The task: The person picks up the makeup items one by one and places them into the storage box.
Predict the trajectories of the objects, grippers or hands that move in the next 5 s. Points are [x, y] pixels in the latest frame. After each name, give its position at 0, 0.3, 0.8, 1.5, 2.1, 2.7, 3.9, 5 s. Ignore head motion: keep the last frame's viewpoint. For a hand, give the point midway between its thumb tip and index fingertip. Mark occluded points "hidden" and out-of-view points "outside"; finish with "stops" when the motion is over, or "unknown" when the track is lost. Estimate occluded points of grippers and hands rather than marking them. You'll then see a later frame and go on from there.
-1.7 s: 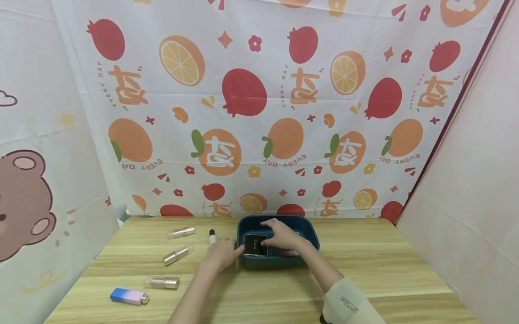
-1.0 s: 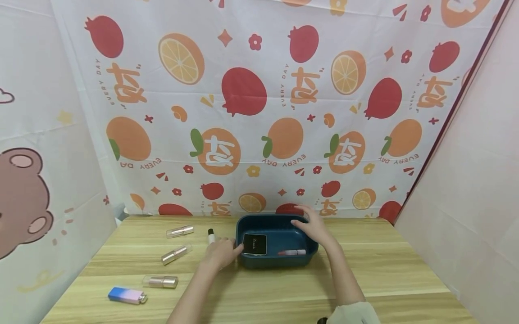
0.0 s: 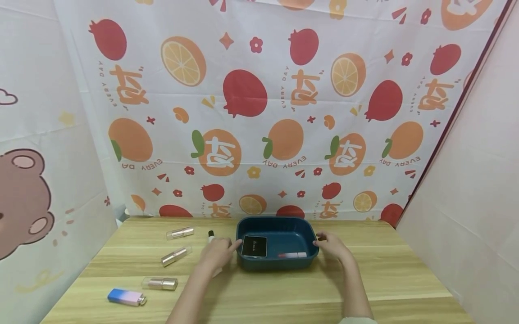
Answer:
white cosmetic tube with black cap: [212, 240] [212, 240] [212, 240] [222, 255] [223, 252] [222, 256] [227, 239] [237, 237]
left hand: [221, 248] [206, 241] [200, 250] [202, 255] [202, 258] [201, 260] [203, 246] [212, 239]
right hand: [302, 240] [298, 247] [298, 248] [299, 249] [299, 251] [299, 252] [297, 240] [297, 240]

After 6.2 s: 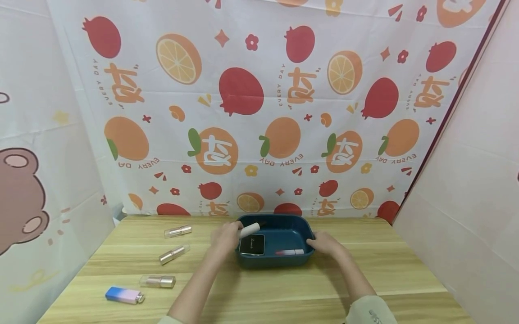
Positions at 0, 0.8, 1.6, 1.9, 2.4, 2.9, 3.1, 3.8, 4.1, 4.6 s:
white cosmetic tube with black cap: [245, 232] [253, 233] [262, 235] [267, 236] [271, 237] [276, 240] [277, 240] [278, 247] stops
left hand: [226, 235] [235, 235] [245, 237] [247, 238] [252, 241] [257, 241] [259, 242] [260, 239] [252, 238] [244, 236]

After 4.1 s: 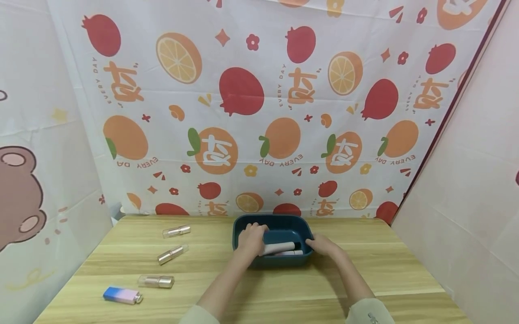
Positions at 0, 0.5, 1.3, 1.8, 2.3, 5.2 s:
left hand: [251, 238] [243, 236] [227, 236] [207, 236] [186, 242] unknown

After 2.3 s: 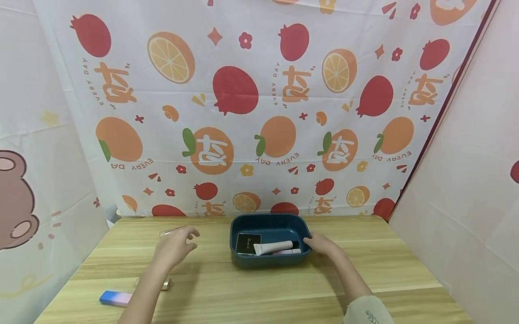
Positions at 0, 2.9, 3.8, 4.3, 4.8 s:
blue and pink gradient lip gloss: [118, 299] hidden hidden [139, 276] [148, 272]

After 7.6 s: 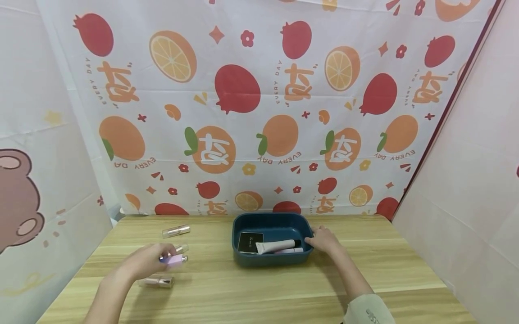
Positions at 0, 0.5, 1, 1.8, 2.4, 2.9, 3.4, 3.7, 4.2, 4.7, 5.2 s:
blue and pink gradient lip gloss: [173, 259] [176, 259] [180, 257] [198, 249] [210, 247] [214, 246] [217, 243] [220, 242] [225, 240] [234, 237] [240, 235]
left hand: [157, 266] [160, 266] [165, 263] [184, 255] [195, 253] [199, 252] [203, 248] [206, 247] [211, 244] [222, 240] [227, 238]

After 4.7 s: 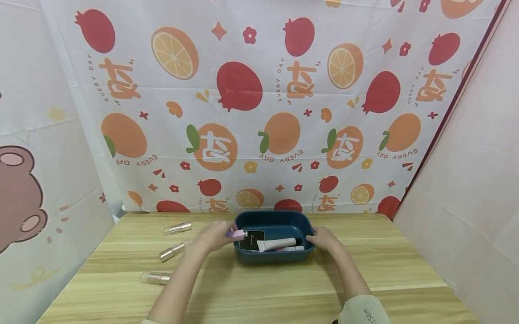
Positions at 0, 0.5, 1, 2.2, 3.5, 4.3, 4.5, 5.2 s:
blue and pink gradient lip gloss: [235, 235] [241, 233] [251, 233] [269, 233] [279, 231] [280, 230] [279, 231] [276, 237]
left hand: [223, 238] [229, 236] [237, 235] [256, 235] [265, 233] stops

